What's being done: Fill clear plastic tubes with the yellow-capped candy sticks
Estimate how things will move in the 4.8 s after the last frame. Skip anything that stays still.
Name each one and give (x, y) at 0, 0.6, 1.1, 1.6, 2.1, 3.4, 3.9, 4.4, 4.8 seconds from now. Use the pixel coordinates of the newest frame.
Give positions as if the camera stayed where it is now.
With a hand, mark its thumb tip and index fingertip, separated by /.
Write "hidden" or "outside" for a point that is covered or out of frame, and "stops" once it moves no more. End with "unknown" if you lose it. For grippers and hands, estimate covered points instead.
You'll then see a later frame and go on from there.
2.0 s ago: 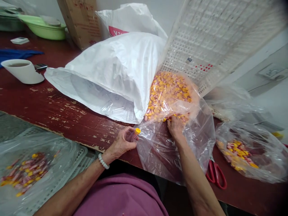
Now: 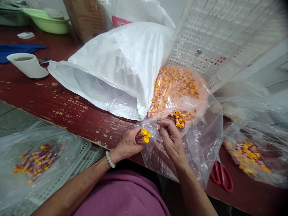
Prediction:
clear plastic tube: (142, 137) (138, 132) (141, 136) (140, 133) (126, 138) hidden hidden hidden hidden
clear plastic tube: hidden hidden hidden hidden hidden hidden hidden (112, 104) (112, 111)
left hand: (141, 143)/(145, 138) (139, 140)/(141, 133) (141, 141)/(144, 136) (140, 142)/(145, 134) (134, 149)/(134, 144) (22, 148)/(12, 149) (117, 108)/(107, 100) (117, 111)/(117, 105) (118, 116)/(116, 108)
right hand: (161, 129)/(155, 124) (175, 123)/(178, 121) (148, 136)/(141, 131) (150, 139)/(139, 133) (123, 150)/(125, 131) (123, 108)/(117, 102) (127, 108)/(128, 98) (125, 112)/(128, 105) (122, 114)/(123, 109)

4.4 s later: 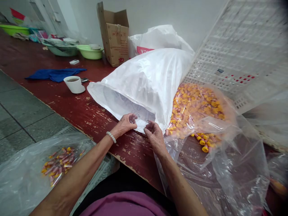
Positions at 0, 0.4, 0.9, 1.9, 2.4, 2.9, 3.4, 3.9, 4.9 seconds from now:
clear plastic tube: (134, 119) (136, 128) (137, 132) (142, 134) (147, 137) (149, 140) (153, 145) (149, 141) (154, 146)
left hand: (137, 126)/(138, 120) (141, 133)/(139, 125) (139, 138)/(142, 127) (150, 143)/(149, 128) (152, 148)/(152, 131) (159, 151)/(158, 140) (160, 155)/(157, 145) (160, 152)/(154, 140) (163, 155)/(161, 145)
right hand: (145, 129)/(148, 121) (144, 132)/(145, 126) (146, 138)/(139, 136) (165, 126)/(166, 123) (153, 147)/(153, 139) (152, 146)/(154, 132) (161, 146)/(158, 139) (203, 144)/(215, 138) (200, 142)/(197, 141)

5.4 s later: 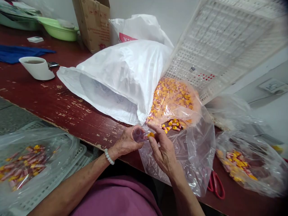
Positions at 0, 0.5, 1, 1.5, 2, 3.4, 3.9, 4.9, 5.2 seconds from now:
clear plastic tube: (140, 135) (133, 132) (136, 133) (140, 136) (139, 136) (140, 141) (140, 140) (142, 142) (139, 139)
yellow-capped candy stick: (149, 136) (138, 132) (142, 133) hidden hidden hidden hidden hidden hidden
left hand: (144, 142)/(144, 135) (137, 141)/(136, 132) (140, 140)/(139, 132) (142, 144)/(142, 138) (141, 146)/(142, 137) (141, 149)/(145, 142) (142, 149)/(145, 140) (142, 150)/(145, 144) (142, 151)/(144, 143)
right hand: (153, 138)/(152, 127) (163, 134)/(159, 129) (163, 133)/(164, 131) (146, 139)/(148, 132) (145, 143)/(150, 127) (155, 145)/(145, 135) (174, 128)/(173, 125) (152, 148)/(142, 138) (143, 150)/(150, 127)

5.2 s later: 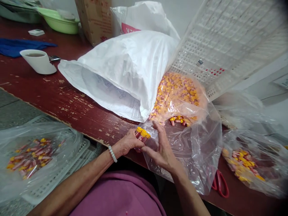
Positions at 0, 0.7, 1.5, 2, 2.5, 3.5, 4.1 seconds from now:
clear plastic tube: (142, 136) (116, 137) (34, 142) hidden hidden hidden hidden
clear plastic tube: hidden hidden hidden hidden hidden (119, 113) (111, 111)
left hand: (145, 148)/(146, 140) (121, 147)/(120, 140) (51, 139)/(49, 137) unknown
right hand: (146, 147)/(153, 123) (113, 151)/(118, 125) (106, 109)/(108, 101) (140, 102)/(138, 94) (139, 106)/(134, 97) (121, 115)/(120, 111) (138, 104)/(135, 104)

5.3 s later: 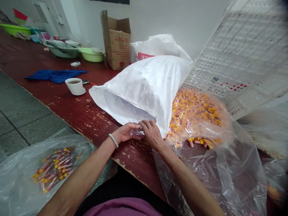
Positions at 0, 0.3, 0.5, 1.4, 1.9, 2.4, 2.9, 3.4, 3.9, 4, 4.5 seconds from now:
clear plastic tube: (136, 130) (139, 131) (142, 132) (145, 138) (150, 144) (156, 154) (159, 158) (153, 152) (161, 153) (163, 154) (167, 155)
yellow-capped candy stick: hidden hidden hidden hidden hidden (166, 152) (164, 154) (158, 148) (166, 151) (169, 152) hidden
yellow-capped candy stick: hidden hidden hidden hidden hidden hidden hidden hidden (194, 154) (188, 157) (196, 162)
left hand: (142, 128)/(143, 127) (145, 132)/(145, 126) (147, 135)/(147, 128) (153, 145)/(150, 135) (157, 152)/(156, 142) (166, 169)/(165, 156) (166, 165)/(165, 161) (162, 161)/(161, 154) (165, 163)/(166, 155) (166, 164)/(168, 156) (169, 166)/(174, 158)
right hand: (142, 130)/(139, 122) (151, 128)/(149, 120) (150, 130)/(153, 127) (189, 141)/(186, 139) (192, 138)/(190, 137) (167, 163)/(168, 152) (166, 166)/(171, 148) (177, 146)/(174, 140) (198, 144)/(196, 139) (193, 146)/(191, 140) (203, 147)/(189, 151)

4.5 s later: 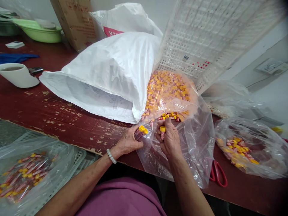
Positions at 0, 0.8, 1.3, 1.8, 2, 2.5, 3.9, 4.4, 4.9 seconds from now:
clear plastic tube: (140, 134) (140, 135) (135, 131) (139, 133) (142, 135) (141, 135) (87, 154) hidden hidden
yellow-capped candy stick: (162, 133) (144, 134) hidden hidden hidden hidden hidden hidden hidden
yellow-capped candy stick: hidden hidden hidden (154, 128) (146, 133) hidden hidden hidden hidden
left hand: (142, 142)/(146, 134) (143, 144)/(144, 136) (141, 141)/(139, 134) (141, 142)/(144, 133) (142, 143)/(148, 134) (143, 143)/(147, 136) (90, 162)/(95, 150) unknown
right hand: (167, 118)/(158, 125) (139, 144)/(144, 133) (160, 124)/(158, 121) (157, 130)/(155, 124) (150, 136)/(146, 125) (146, 143)/(138, 136) (99, 163)/(102, 133) (115, 146)/(113, 139) (122, 109)/(115, 105)

